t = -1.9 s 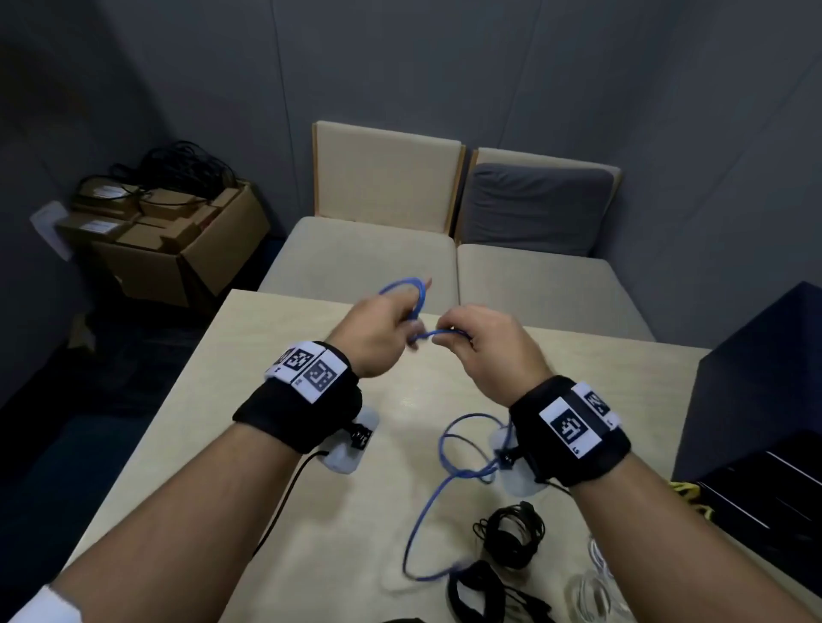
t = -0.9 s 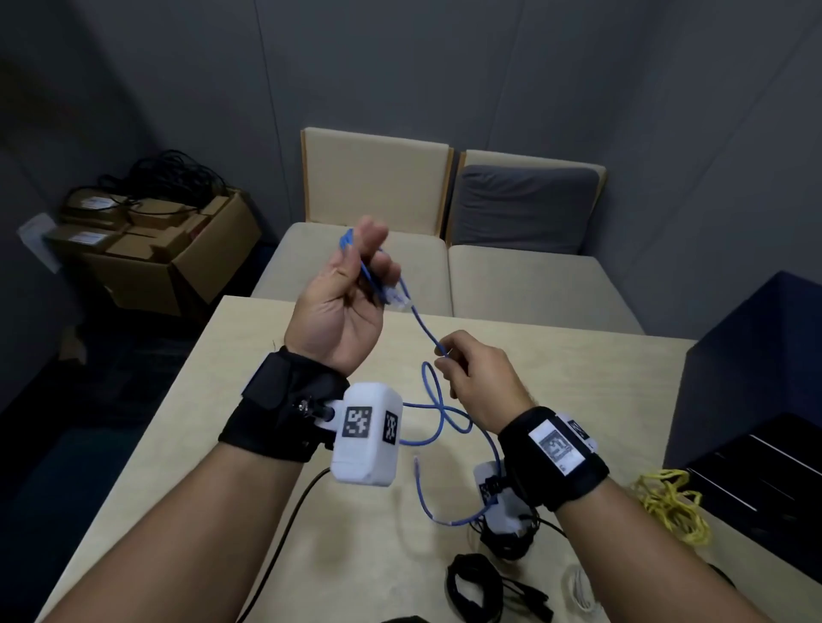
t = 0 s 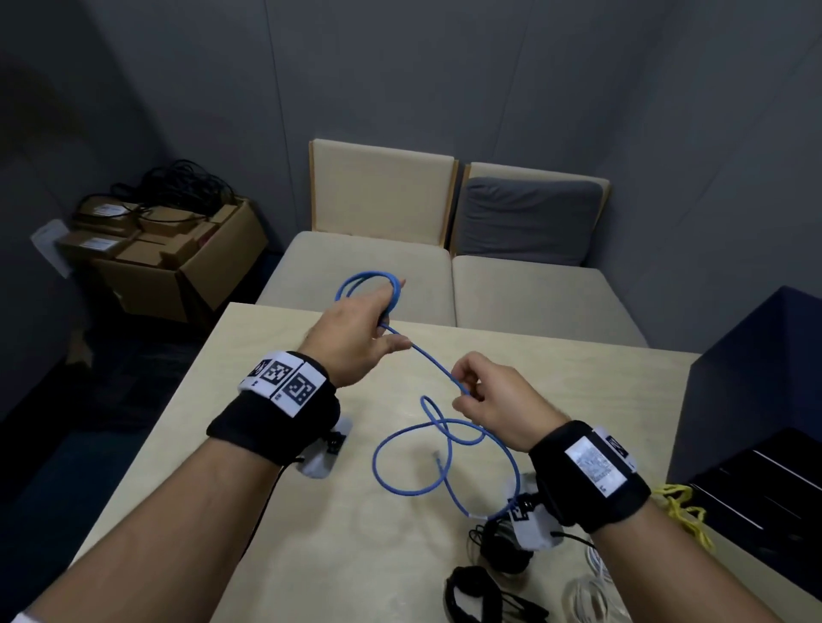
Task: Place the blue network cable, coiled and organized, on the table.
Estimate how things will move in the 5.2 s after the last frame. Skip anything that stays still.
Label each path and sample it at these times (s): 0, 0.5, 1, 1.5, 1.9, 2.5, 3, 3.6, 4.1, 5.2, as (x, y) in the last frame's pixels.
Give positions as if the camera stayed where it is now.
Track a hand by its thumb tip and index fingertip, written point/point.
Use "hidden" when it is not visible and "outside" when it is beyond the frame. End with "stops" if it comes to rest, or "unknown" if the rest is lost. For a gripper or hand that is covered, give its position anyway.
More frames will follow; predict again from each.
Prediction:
blue network cable: (411, 347) (448, 358) (419, 317) (368, 285) (417, 311) (438, 299) (368, 286) (436, 349) (383, 300) (404, 289)
left hand: (408, 334)/(404, 282) (422, 354)/(410, 376) (370, 262)/(412, 253) (272, 217)/(266, 195) (383, 263)/(380, 234) (445, 310)/(469, 294) (370, 268)/(345, 225) (426, 314)/(431, 357) (395, 287)/(378, 257) (374, 265)/(413, 252)
right hand: (456, 396)/(454, 384) (512, 332)/(510, 345) (490, 339)/(499, 365) (511, 396)/(518, 417) (535, 401)/(523, 401) (443, 320)/(436, 295) (434, 366)/(425, 366) (455, 317)/(454, 325) (413, 378)/(417, 380) (431, 351)/(441, 344)

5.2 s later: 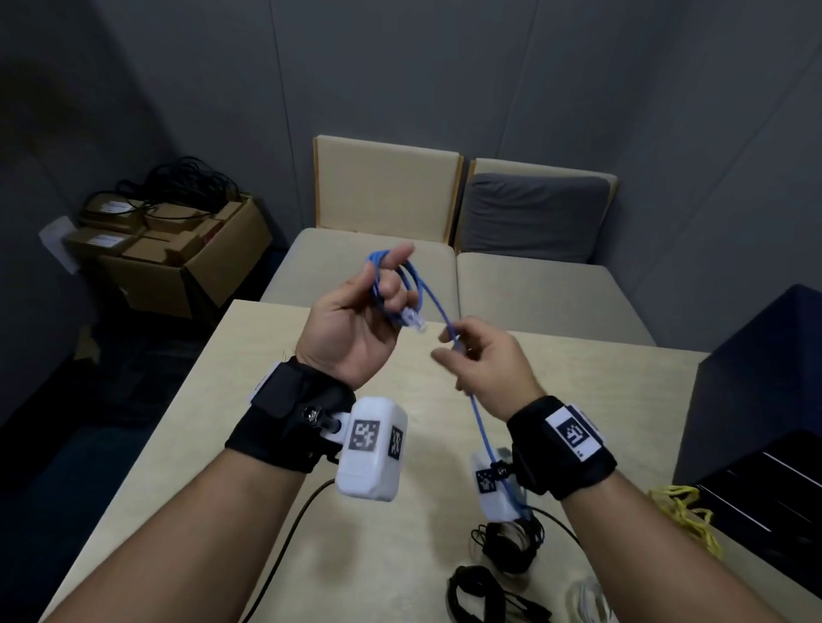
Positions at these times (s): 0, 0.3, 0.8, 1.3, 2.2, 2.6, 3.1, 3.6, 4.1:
blue network cable: (406, 288) (350, 266) (423, 313) (345, 258) (380, 305) (359, 302) (444, 365) (443, 356) (439, 347)
left hand: (376, 264)/(416, 250) (352, 268)/(341, 235) (395, 288)/(406, 308) (357, 265)/(338, 224) (364, 279)/(390, 271) (370, 296)/(380, 293) (441, 320)/(463, 388) (435, 325)/(442, 334) (430, 312)/(439, 325)
right hand: (434, 350)/(444, 343) (424, 401)/(424, 405) (471, 335)/(469, 371) (404, 385)/(423, 410) (417, 394)/(426, 396) (394, 404)/(400, 403) (439, 323)/(436, 329) (467, 319)/(488, 286) (463, 328)/(444, 332)

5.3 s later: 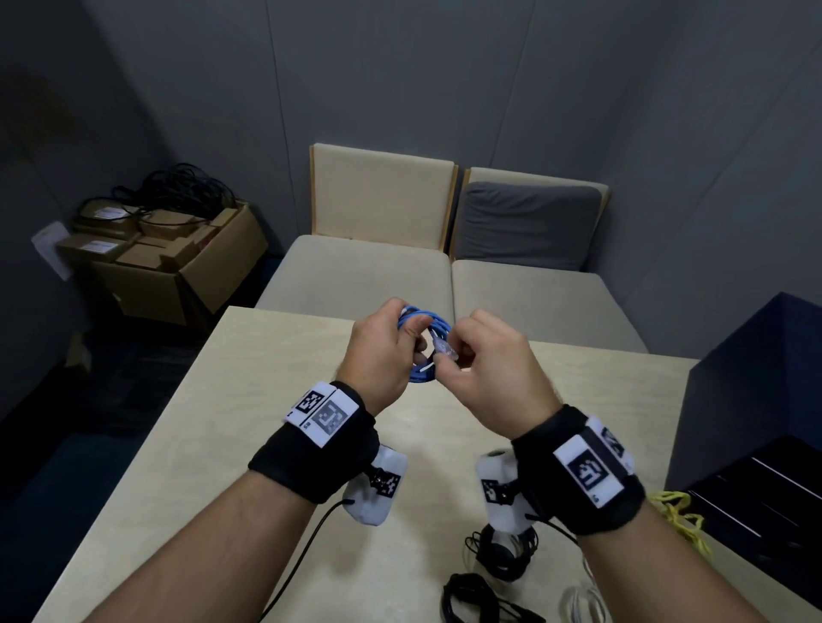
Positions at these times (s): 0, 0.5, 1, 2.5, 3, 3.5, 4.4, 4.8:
blue network cable: (426, 343) (429, 351) (442, 363) (464, 345) (460, 346) (461, 347) (458, 345) (445, 345)
left hand: (422, 310)/(418, 324) (430, 315)/(419, 324) (448, 322)/(441, 332) (411, 306)/(425, 315) (411, 304)/(424, 314) (413, 320)/(438, 309) (436, 318)/(440, 334) (429, 318)/(431, 334)
right hand: (442, 352)/(458, 361) (461, 369)/(471, 360) (460, 356)/(463, 337) (487, 340)/(488, 334) (485, 340)/(487, 338) (482, 337)/(486, 338) (455, 354)/(490, 322) (464, 354)/(471, 356)

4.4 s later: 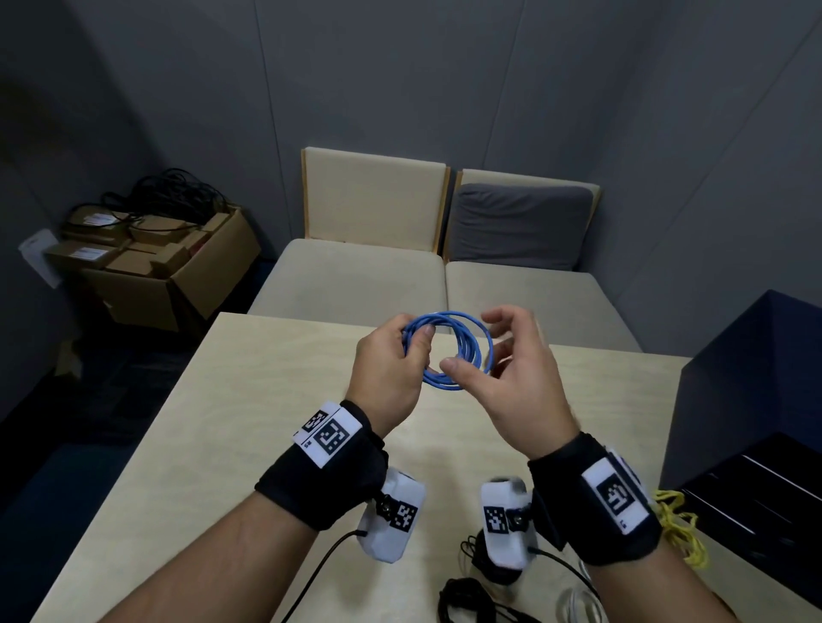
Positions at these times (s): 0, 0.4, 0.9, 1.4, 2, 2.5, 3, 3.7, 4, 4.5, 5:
blue network cable: (448, 349) (435, 350) (456, 354) (462, 386) (455, 354) (444, 354) (459, 359) (450, 361) stops
left hand: (426, 323)/(430, 339) (419, 323)/(421, 339) (437, 335)/(444, 338) (459, 353)/(434, 275) (428, 320)/(448, 315) (417, 317)/(433, 313) (437, 307)/(448, 325) (439, 310)/(440, 326) (444, 321)/(443, 331) (440, 300)/(446, 315) (430, 325)/(441, 322)
right hand: (444, 359)/(479, 326) (455, 358)/(461, 360) (506, 330)/(503, 336) (451, 357)/(455, 344) (477, 320)/(490, 340) (497, 316)/(504, 309) (461, 347)/(446, 334) (442, 337)/(446, 333) (473, 309)/(478, 312) (459, 354)/(471, 324) (469, 348)/(471, 334)

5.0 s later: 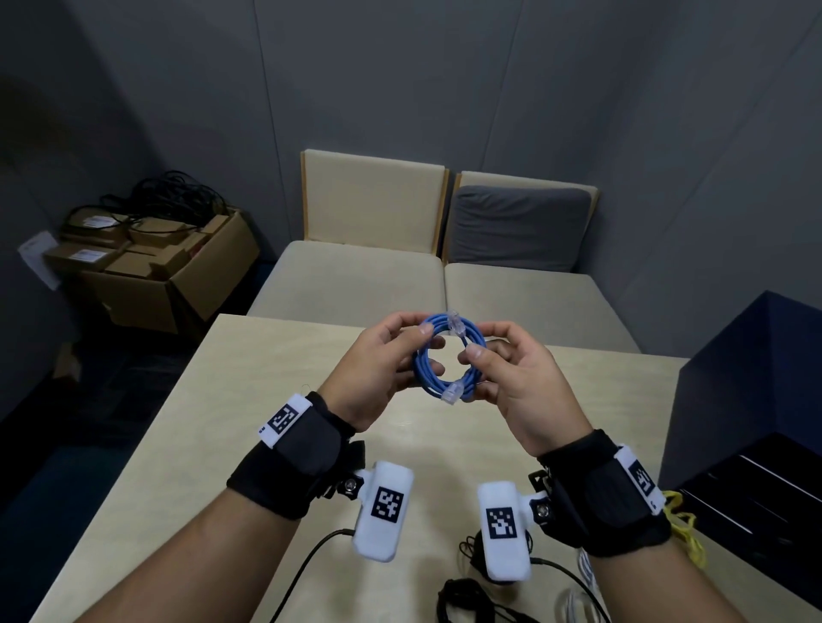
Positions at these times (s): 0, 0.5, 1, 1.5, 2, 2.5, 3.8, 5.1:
blue network cable: (450, 356) (463, 401) (529, 498) (545, 489) (547, 489) (585, 490) (585, 465) (574, 411)
left hand: (427, 325)/(439, 322) (447, 375)/(450, 371) (512, 484)/(513, 476) (527, 477)/(526, 474) (536, 469)/(516, 458) (597, 440)/(593, 427) (564, 463)/(569, 434) (547, 386)/(552, 377)
right hand: (467, 348)/(469, 334) (482, 397)/(479, 382) (539, 498)/(536, 490) (564, 501)/(548, 489) (560, 504)/(555, 488) (656, 505)/(655, 502) (600, 471)/(602, 465) (579, 411)/(576, 403)

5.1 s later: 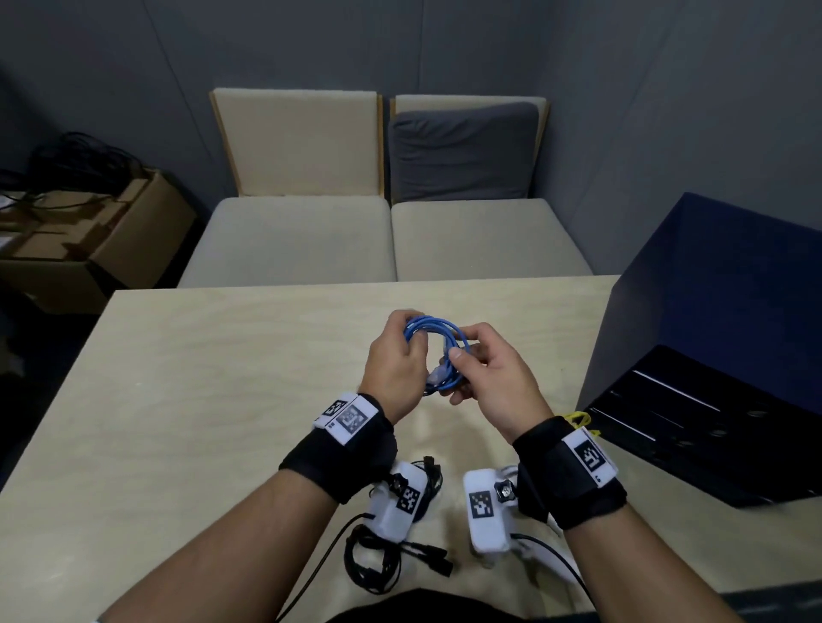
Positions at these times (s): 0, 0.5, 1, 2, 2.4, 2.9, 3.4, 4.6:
blue network cable: (437, 352) (440, 342) (449, 347) (449, 328) (449, 332) (442, 339) (441, 328) (470, 321)
left hand: (419, 327)/(425, 317) (421, 324)/(441, 303) (428, 332)/(445, 305) (433, 311)/(450, 296) (436, 324)/(437, 294) (417, 343)/(439, 323) (420, 332)/(430, 308) (472, 300)/(481, 260)
right hand: (453, 350)/(449, 342) (460, 350)/(469, 332) (469, 353)/(480, 329) (473, 289)/(485, 301) (495, 296)/(507, 308) (494, 296)/(509, 296) (478, 321)/(474, 326) (487, 302)/(496, 297)

